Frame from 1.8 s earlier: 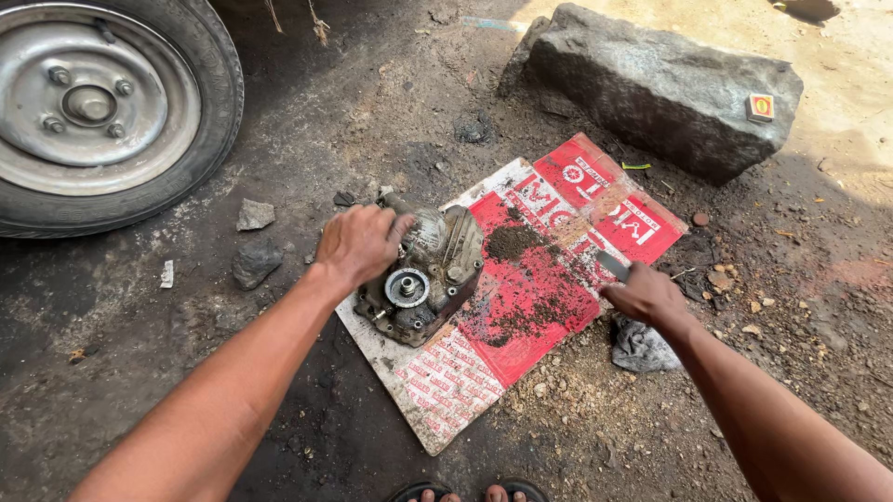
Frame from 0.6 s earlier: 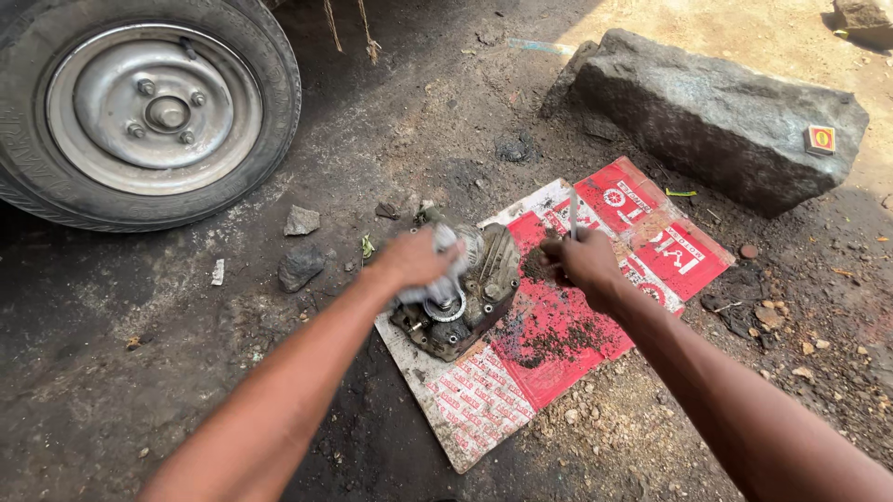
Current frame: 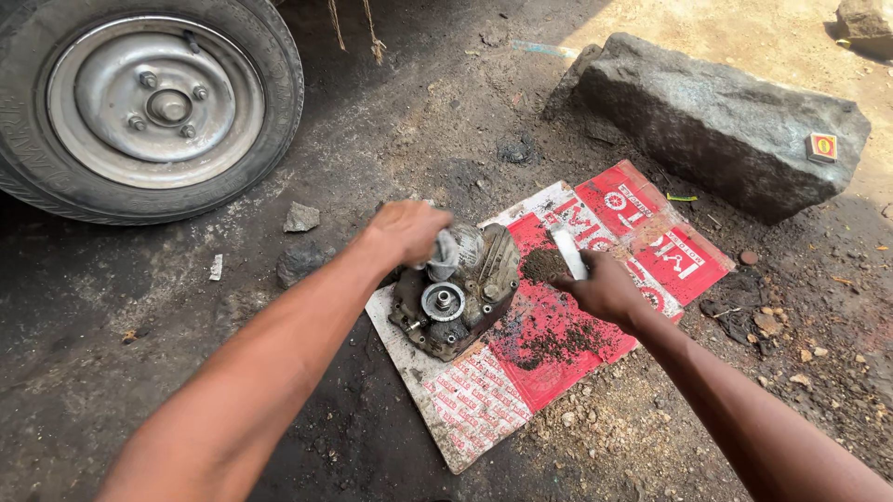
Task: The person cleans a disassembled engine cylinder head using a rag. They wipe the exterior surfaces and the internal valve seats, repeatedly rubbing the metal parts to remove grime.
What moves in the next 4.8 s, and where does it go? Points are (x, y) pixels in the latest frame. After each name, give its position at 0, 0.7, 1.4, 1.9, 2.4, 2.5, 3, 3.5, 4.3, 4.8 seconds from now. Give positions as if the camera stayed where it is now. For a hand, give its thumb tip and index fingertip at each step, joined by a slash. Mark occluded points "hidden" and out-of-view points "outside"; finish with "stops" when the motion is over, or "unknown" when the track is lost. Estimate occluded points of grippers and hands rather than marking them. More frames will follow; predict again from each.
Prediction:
grey-white rag: (449, 252) (389, 288) (307, 287) hidden hidden hidden (341, 289) (352, 275) (397, 282) (396, 289)
flat metal scraper blade: (569, 254) (465, 280) (458, 285) (409, 260) hidden hidden hidden (432, 265) (439, 269) (447, 267)
left hand: (424, 245)/(440, 230) (383, 248)/(380, 238) (334, 325)/(338, 305) (342, 273)/(342, 258) (331, 262)/(332, 254) (336, 262)/(335, 253) (349, 255)/(346, 239) (356, 243)/(354, 235) (434, 262)/(407, 247) (416, 256)/(413, 245)
right hand: (554, 280)/(574, 272) (465, 291)/(467, 274) (461, 290)/(457, 279) (420, 280)/(427, 282) (411, 271)/(421, 289) (417, 259)/(434, 269) (432, 265)/(432, 266) (451, 271)/(433, 268) (456, 272)/(446, 268) (472, 281)/(452, 263)

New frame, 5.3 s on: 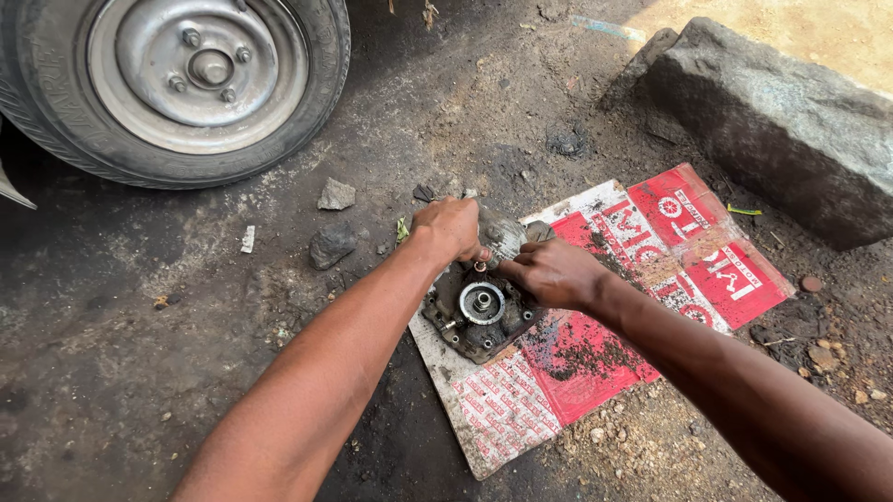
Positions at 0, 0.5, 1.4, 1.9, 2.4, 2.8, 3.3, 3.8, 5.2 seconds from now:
grey-white rag: (428, 286) (427, 292) (430, 276) (435, 276) (490, 257) (476, 259) (456, 261) (435, 263) outside
flat metal scraper blade: (495, 268) (511, 267) (510, 273) (523, 282) (543, 277) (531, 260) (542, 266) (526, 249) (125, 377)
left hand: (486, 263)/(460, 247) (471, 260)/(454, 247) (484, 267)/(452, 247) (480, 260)/(475, 238) (459, 263)/(466, 258) (465, 264)/(471, 256) (466, 264)/(475, 257) (465, 260)/(467, 235) outside
right hand: (518, 280)/(501, 266) (513, 268)/(521, 267) (503, 271)/(503, 277) (522, 279)/(525, 286) (545, 275)/(548, 278) (531, 261)/(547, 256) (550, 258)/(559, 261) (529, 249)/(536, 243) (120, 376)/(143, 358)

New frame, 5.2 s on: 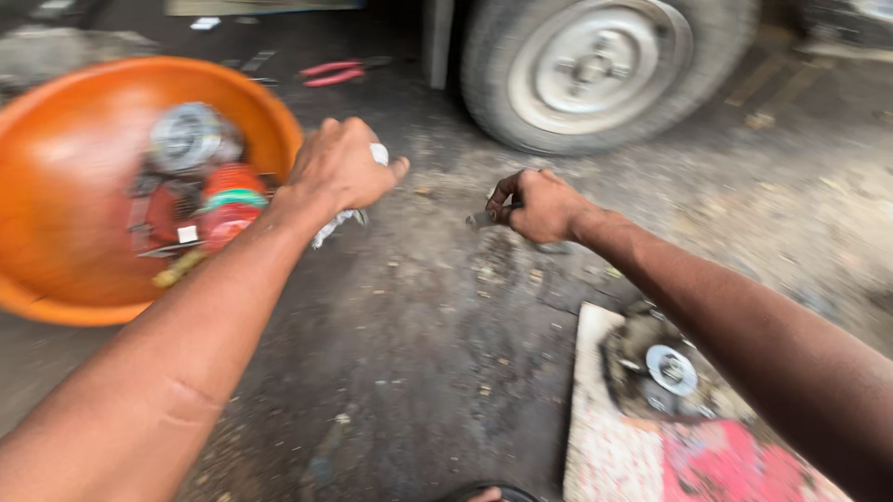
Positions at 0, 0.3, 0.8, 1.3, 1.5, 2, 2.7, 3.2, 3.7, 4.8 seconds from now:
grey-white rag: (342, 216) (455, 259) (705, 317) hidden hidden hidden hidden hidden hidden hidden
flat metal scraper blade: (484, 218) (611, 249) (725, 393) (771, 430) (759, 429) (733, 422) (741, 417) (707, 403) (726, 416) (738, 415)
left hand: (403, 166)/(373, 159) (522, 249)/(502, 229) (729, 341)/(691, 306) (720, 351)/(711, 349) (713, 348)/(706, 347) (712, 348)/(705, 349) (713, 348)/(703, 347) (719, 353)/(709, 351) (721, 350)/(707, 346) (730, 357)/(710, 346)
right hand: (490, 215)/(496, 214) (621, 253)/(609, 245) (738, 395)/(741, 396) (771, 430)/(778, 443) (759, 431)/(766, 443) (759, 427)/(741, 424) (759, 424)/(752, 422) (712, 403)/(718, 416) (730, 415)/(724, 419) (752, 420)/(743, 418)

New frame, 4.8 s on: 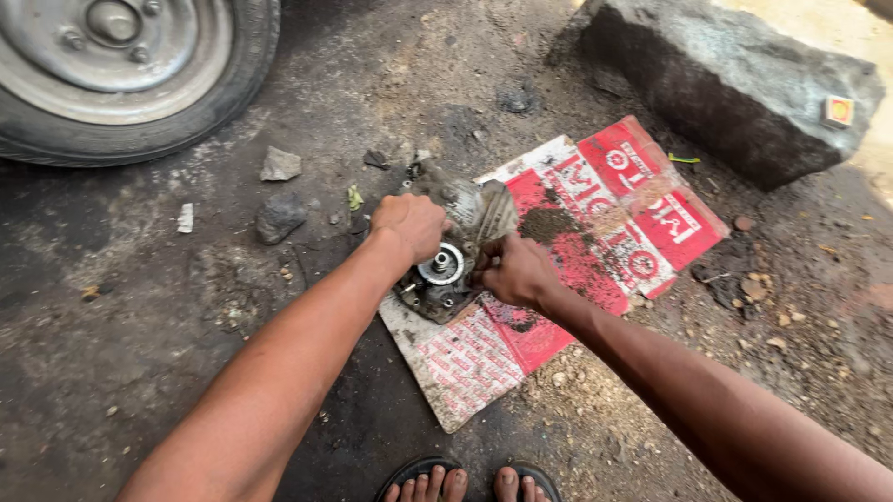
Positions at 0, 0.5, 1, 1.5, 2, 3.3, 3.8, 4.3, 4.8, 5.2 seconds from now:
flat metal scraper blade: (472, 279) (469, 281) (491, 255) (499, 272) (498, 219) hidden hidden (476, 247) (472, 251) (485, 253)
right hand: (481, 274)/(476, 277) (479, 279)/(483, 281) (501, 256)/(509, 255) (500, 274)/(501, 271) (499, 222)/(509, 223) (485, 244)/(485, 242) (474, 243)/(475, 247) (478, 245)/(474, 245) (485, 239)/(488, 246) (498, 248)/(485, 249)

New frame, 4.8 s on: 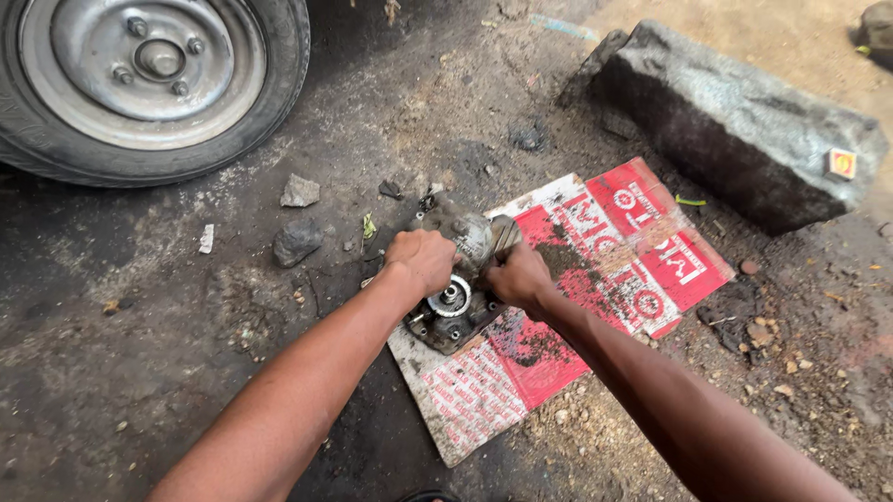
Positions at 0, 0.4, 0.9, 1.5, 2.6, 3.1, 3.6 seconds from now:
flat metal scraper blade: (483, 280) (495, 283) (516, 265) (499, 295) hidden (525, 240) (531, 267)
right hand: (495, 269)/(498, 276) (508, 278)/(495, 278) (512, 265)/(522, 268) (509, 288)/(507, 300) (505, 266)/(527, 258) (525, 240)/(542, 251) (526, 268)/(539, 263)

